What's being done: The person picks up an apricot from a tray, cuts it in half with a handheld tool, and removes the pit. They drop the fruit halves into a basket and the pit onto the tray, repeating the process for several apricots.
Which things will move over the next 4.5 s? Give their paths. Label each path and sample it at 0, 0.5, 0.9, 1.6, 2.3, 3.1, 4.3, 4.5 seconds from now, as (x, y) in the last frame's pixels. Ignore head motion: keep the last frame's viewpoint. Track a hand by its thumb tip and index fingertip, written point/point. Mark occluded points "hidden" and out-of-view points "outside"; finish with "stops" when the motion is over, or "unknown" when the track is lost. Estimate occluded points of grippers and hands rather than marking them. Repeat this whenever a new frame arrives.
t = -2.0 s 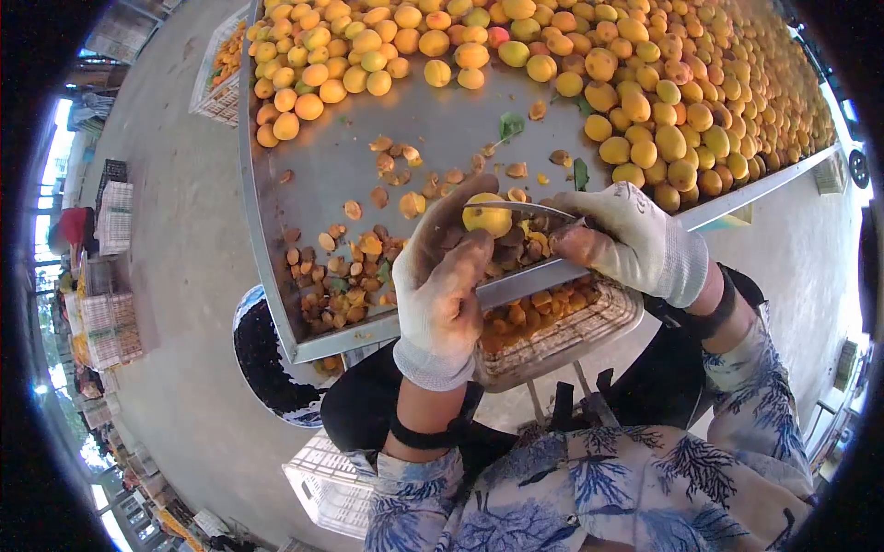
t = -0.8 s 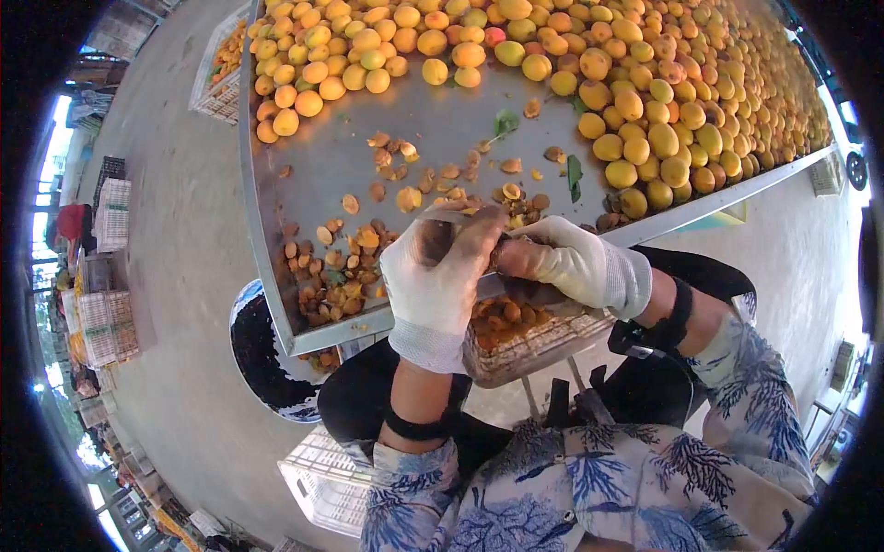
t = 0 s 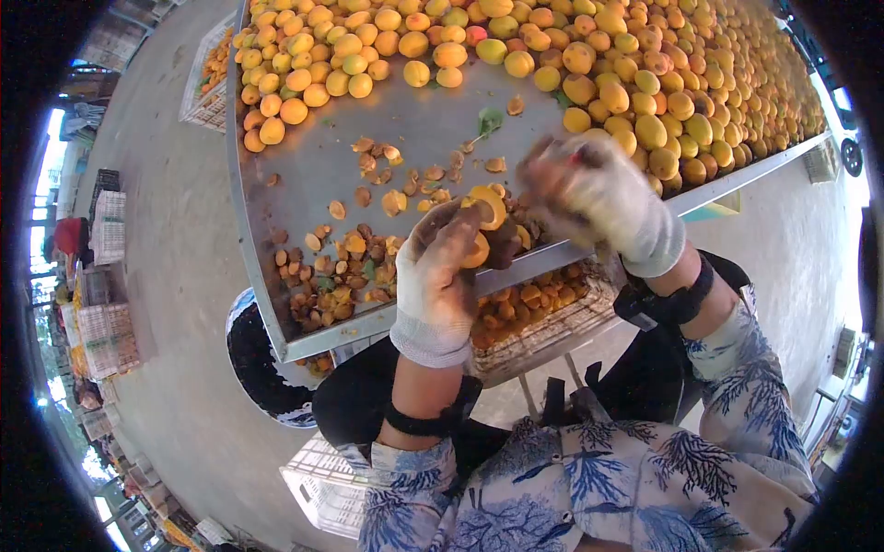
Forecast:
curved knife with red handle: (569, 163) (674, 96) (616, 77) (529, 88) (491, 193) (573, 172) (557, 251) (556, 252)
yellow apricot: (481, 221) (519, 219) (511, 208) (500, 211) hidden hidden hidden hidden
orange apricot: hidden hidden hidden hidden hidden (519, 205) (489, 261) (491, 260)
left hand: (480, 235)/(486, 212) (498, 217)/(524, 200) (509, 217)/(509, 198) (509, 217)/(492, 188) (527, 266)/(503, 208) (526, 229)/(502, 185) (511, 283)/(503, 236) (510, 281)/(505, 236)
right hand: (522, 178)/(519, 184) (664, 54)/(583, 99) (611, 26)/(570, 92) (520, 97)/(497, 97) (507, 206)/(518, 189) (545, 226)/(528, 171) (555, 274)/(553, 246) (556, 278)/(547, 249)

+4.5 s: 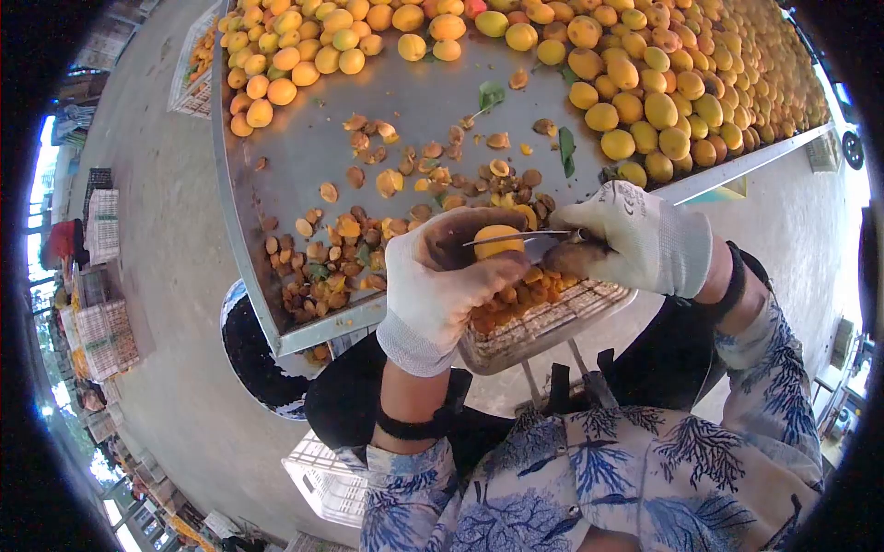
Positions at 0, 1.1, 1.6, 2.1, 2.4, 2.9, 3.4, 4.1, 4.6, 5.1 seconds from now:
curved knife with red handle: (569, 235) (536, 229) (575, 156) (545, 198) (555, 200) (576, 233) (562, 238) (571, 233) (545, 225) (514, 220)
orange apricot: (499, 244) (510, 223) (478, 213) (452, 204) (465, 208) (481, 234) (489, 246) (492, 236) (507, 219) (491, 210)
left hand: (521, 268)/(514, 218) (518, 216)/(516, 184) (447, 182)/(491, 179) (397, 183)/(467, 158) (437, 182)/(472, 161) (525, 258)/(488, 189) (521, 266)/(495, 223) (533, 262)/(501, 214) (515, 228)/(509, 201) (474, 205)/(476, 192)
right hand: (569, 263)/(558, 231) (517, 257)/(507, 254) (564, 181)/(533, 161) (551, 205)/(543, 214) (555, 218)/(554, 216) (577, 258)/(573, 219) (562, 263)/(562, 226) (572, 255)/(568, 223) (533, 258)/(526, 219) (499, 246)/(498, 222)

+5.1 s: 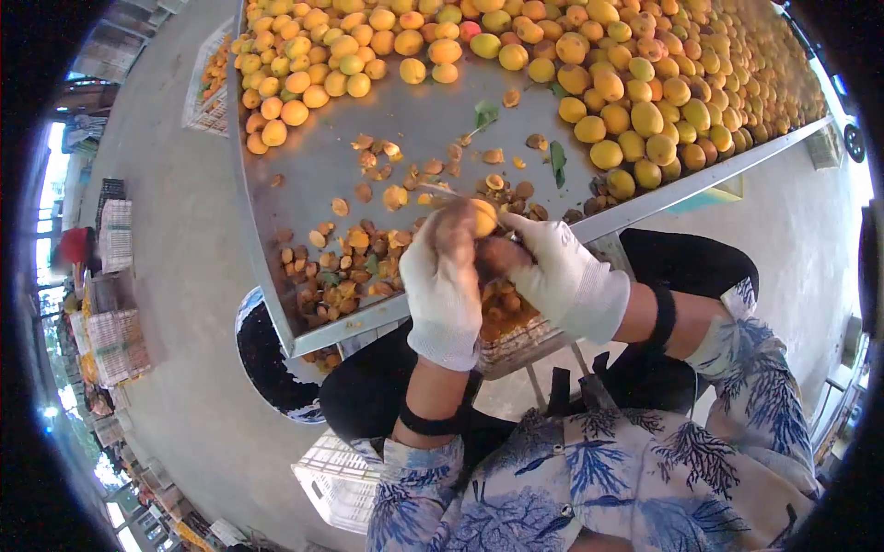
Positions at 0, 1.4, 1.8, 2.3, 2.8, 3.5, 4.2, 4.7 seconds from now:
curved knife with red handle: (500, 226) (490, 193) (522, 171) (514, 194) (526, 205) (484, 204) (471, 204) (453, 202)
orange apricot: (479, 218) (452, 202) (461, 210) (432, 209) (448, 207) (452, 202) (424, 190) (428, 187)
left hand: (462, 214)/(467, 203) (464, 209)/(468, 180) (471, 222)/(461, 160) (398, 200)/(457, 157) (414, 182)/(478, 172) (448, 205)/(435, 149) (400, 185)/(445, 155) (391, 174)/(449, 167)
right hand: (486, 249)/(488, 229) (482, 210)/(482, 229) (500, 210)/(490, 173) (509, 218)/(516, 202) (515, 227)/(520, 209) (472, 227)/(479, 218) (459, 228)/(469, 207) (432, 224)/(431, 226)

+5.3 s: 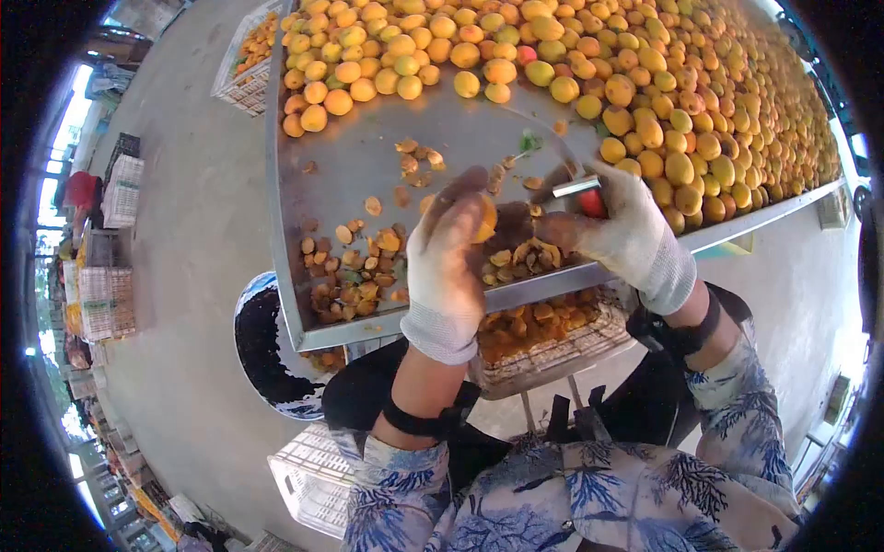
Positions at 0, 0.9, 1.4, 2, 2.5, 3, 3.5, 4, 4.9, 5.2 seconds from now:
curved knife with red handle: (579, 186) (615, 244) (663, 196) (649, 208) (630, 199) (629, 220) (636, 197) (630, 183) (608, 183) (688, 146)
orange apricot: (481, 218) (487, 247) (515, 232) (496, 223) (485, 222) (497, 228) (527, 257) (530, 256) (503, 238) (496, 274)
left hand: (463, 201)/(478, 178) (482, 257)/(492, 182) (523, 263)/(513, 172) (510, 256)/(492, 164) (507, 249)/(491, 171) (515, 247)/(499, 184) (534, 277)/(541, 222) (529, 294)/(548, 228) (504, 227)/(503, 185) (507, 228)/(503, 203)
right hand: (544, 231)/(546, 204) (584, 293)/(579, 276) (688, 167)/(599, 142) (607, 196)/(592, 191) (585, 189)/(578, 191) (566, 206)/(564, 198) (584, 213)/(581, 202) (597, 188)/(585, 193) (610, 149)/(580, 160) (671, 116)/(646, 119)

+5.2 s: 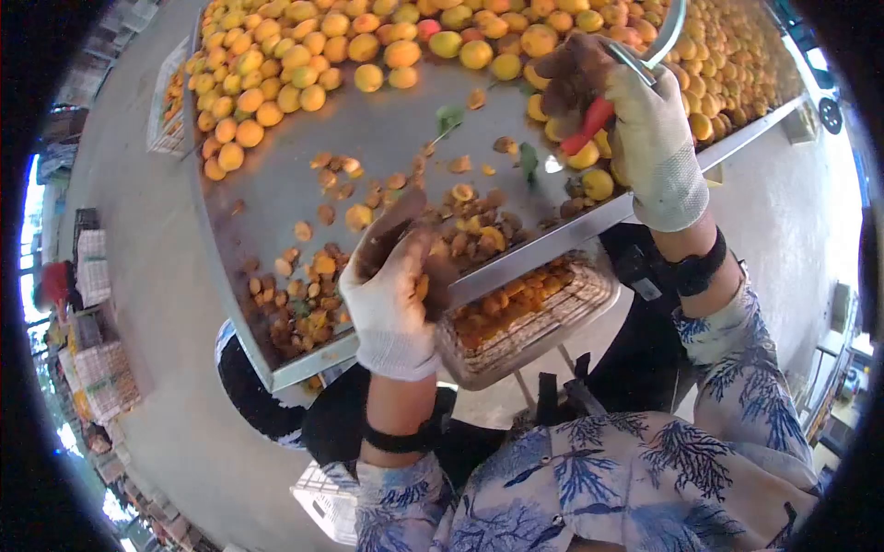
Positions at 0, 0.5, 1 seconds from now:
curved knife with red handle: (619, 86) (566, 125) (514, 199)
yellow apricot: (581, 153) (522, 184) (460, 218)
left hand: (418, 234)/(412, 205) (536, 289)/(552, 247) (476, 258)/(445, 192)
right hand: (589, 54)/(560, 66) (564, 146)/(570, 109) (495, 237)/(455, 166)

